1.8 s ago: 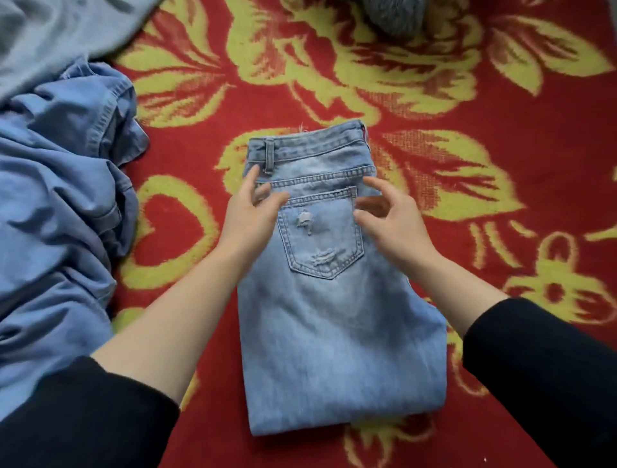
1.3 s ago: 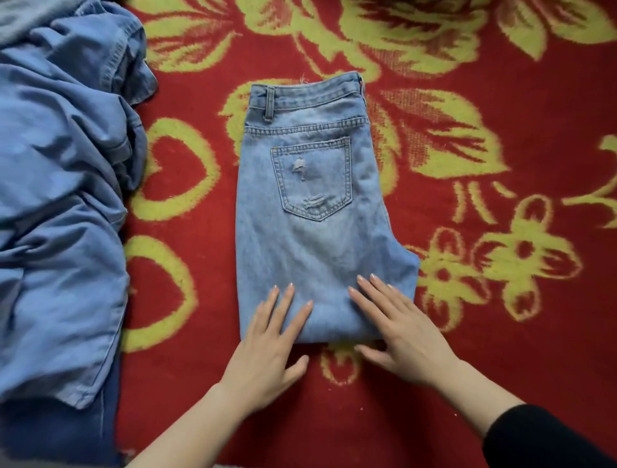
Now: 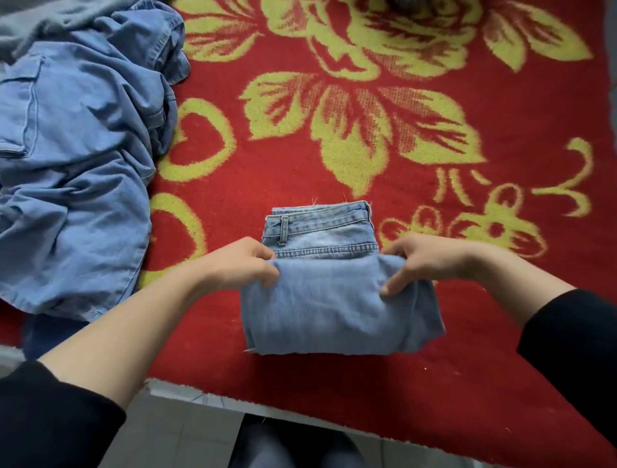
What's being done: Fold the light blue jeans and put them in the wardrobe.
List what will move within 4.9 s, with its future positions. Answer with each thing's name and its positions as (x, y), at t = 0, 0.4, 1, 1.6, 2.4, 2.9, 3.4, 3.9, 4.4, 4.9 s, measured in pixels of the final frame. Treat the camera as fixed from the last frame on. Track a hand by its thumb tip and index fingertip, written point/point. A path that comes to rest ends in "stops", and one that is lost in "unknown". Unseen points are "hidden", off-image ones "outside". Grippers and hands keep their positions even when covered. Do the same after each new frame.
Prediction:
light blue jeans: (333, 290) (324, 264) (322, 267) (245, 371) outside hidden outside outside outside outside
left hand: (269, 279)/(264, 280) (261, 221)/(275, 214) (294, 218)/(298, 199) (203, 387)/(189, 377) outside unknown
right hand: (384, 295)/(381, 284) (362, 220)/(371, 218) (341, 227)/(335, 196) (266, 329)/(271, 303) outside outside outside outside outside outside

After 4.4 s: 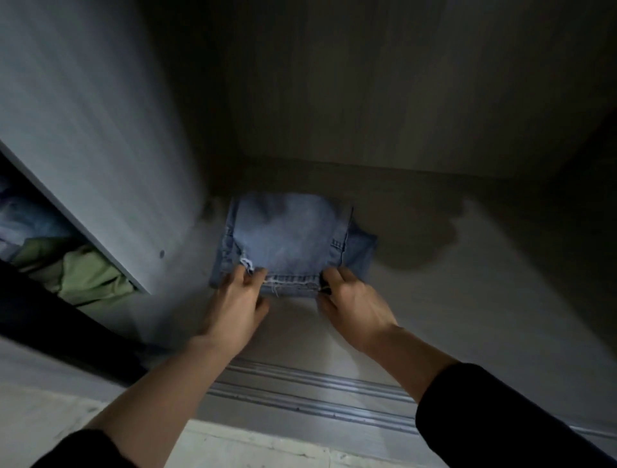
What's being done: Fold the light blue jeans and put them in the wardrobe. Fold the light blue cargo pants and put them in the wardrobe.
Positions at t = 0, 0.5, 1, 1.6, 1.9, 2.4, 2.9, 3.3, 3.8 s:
light blue jeans: (291, 241) (272, 193) (254, 181) (254, 181) hidden hidden hidden hidden hidden
left hand: (265, 300)/(264, 268) (252, 233)/(238, 205) (265, 275)/(256, 249) unknown
right hand: (323, 290)/(324, 274) (290, 254)/(288, 217) (303, 279)/(317, 242) unknown

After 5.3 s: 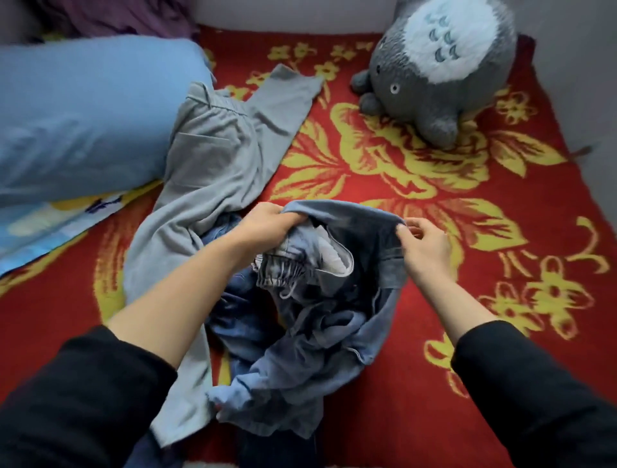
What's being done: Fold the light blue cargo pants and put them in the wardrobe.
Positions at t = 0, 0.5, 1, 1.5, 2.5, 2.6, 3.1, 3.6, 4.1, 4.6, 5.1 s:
light blue cargo pants: (323, 314) (281, 274) (289, 277) (608, 131) outside outside (460, 258) (424, 324) (410, 323) (410, 323) (411, 293)
left hand: (304, 216)/(303, 234) (262, 83)/(301, 89) unknown
right hand: (400, 228)/(397, 226) (228, 328)/(246, 331) (477, 301)/(450, 292) unknown

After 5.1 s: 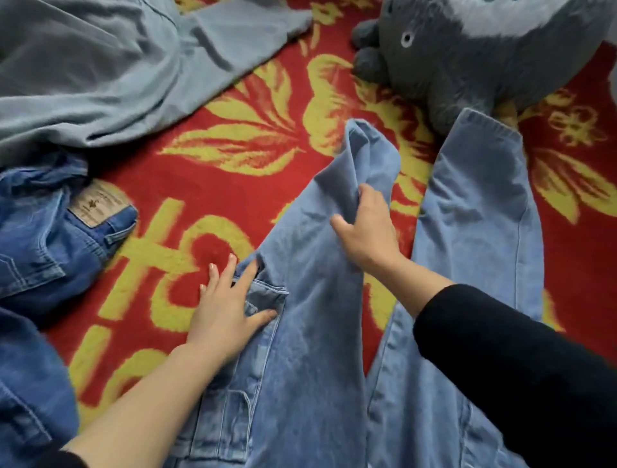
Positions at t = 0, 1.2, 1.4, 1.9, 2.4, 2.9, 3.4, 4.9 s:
light blue cargo pants: (357, 357) (355, 349) (354, 354) (343, 386) (343, 386) (340, 436) (275, 374) (302, 278)
left hand: (277, 306)/(254, 250) (260, 240)/(242, 224) (239, 264)/(228, 286) outside outside outside outside (232, 264)/(230, 270)
right hand: (335, 210)/(352, 193) (358, 241)/(366, 251) (369, 269)/(377, 283) (478, 410)/(474, 399) outside outside outside/(219, 464) (356, 61)/(365, 61)

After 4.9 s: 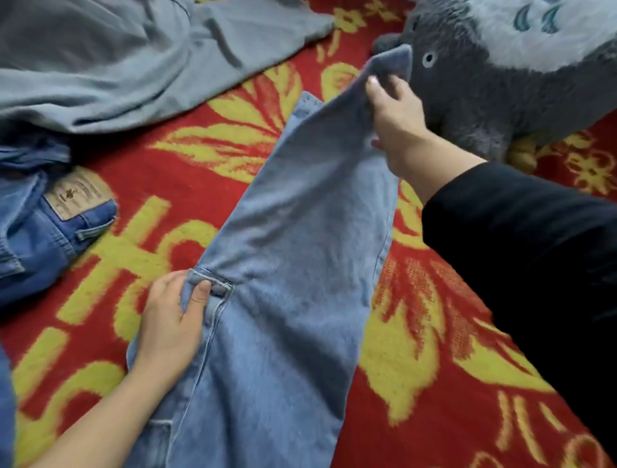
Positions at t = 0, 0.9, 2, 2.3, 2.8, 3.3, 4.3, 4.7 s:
light blue cargo pants: (284, 299) (251, 353) outside outside outside hidden outside outside
left hand: (208, 280)/(208, 282) (181, 358)/(171, 371) outside outside unknown
right hand: (369, 78)/(380, 79) (295, 359)/(306, 311) outside outside outside unknown

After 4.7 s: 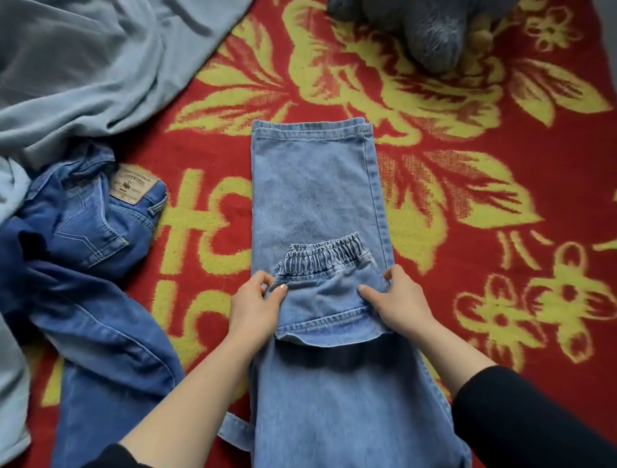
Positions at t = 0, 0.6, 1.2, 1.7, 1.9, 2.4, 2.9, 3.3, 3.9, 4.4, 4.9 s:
light blue cargo pants: (333, 318) (331, 245) (329, 257) (329, 257) (332, 259) (355, 353) (364, 422) (338, 358) (328, 350) (337, 381) outside
left hand: (284, 283)/(276, 289) (273, 117)/(275, 112) (304, 255)/(292, 220) (302, 421)/(313, 332) (279, 398)/(310, 327) (321, 459)/(319, 436) (306, 458)/(303, 441) (284, 321)/(280, 313) (306, 293)/(275, 254) (304, 364)/(265, 336) outside
right hand: (360, 286)/(382, 282) (379, 127)/(389, 127) (358, 266)/(362, 230) (375, 415)/(365, 338) (386, 400)/(369, 333) (419, 408)/(420, 401) (409, 399)/(426, 391) (359, 274)/(373, 275) (328, 296)/(321, 238) (335, 333)/(334, 305) outside

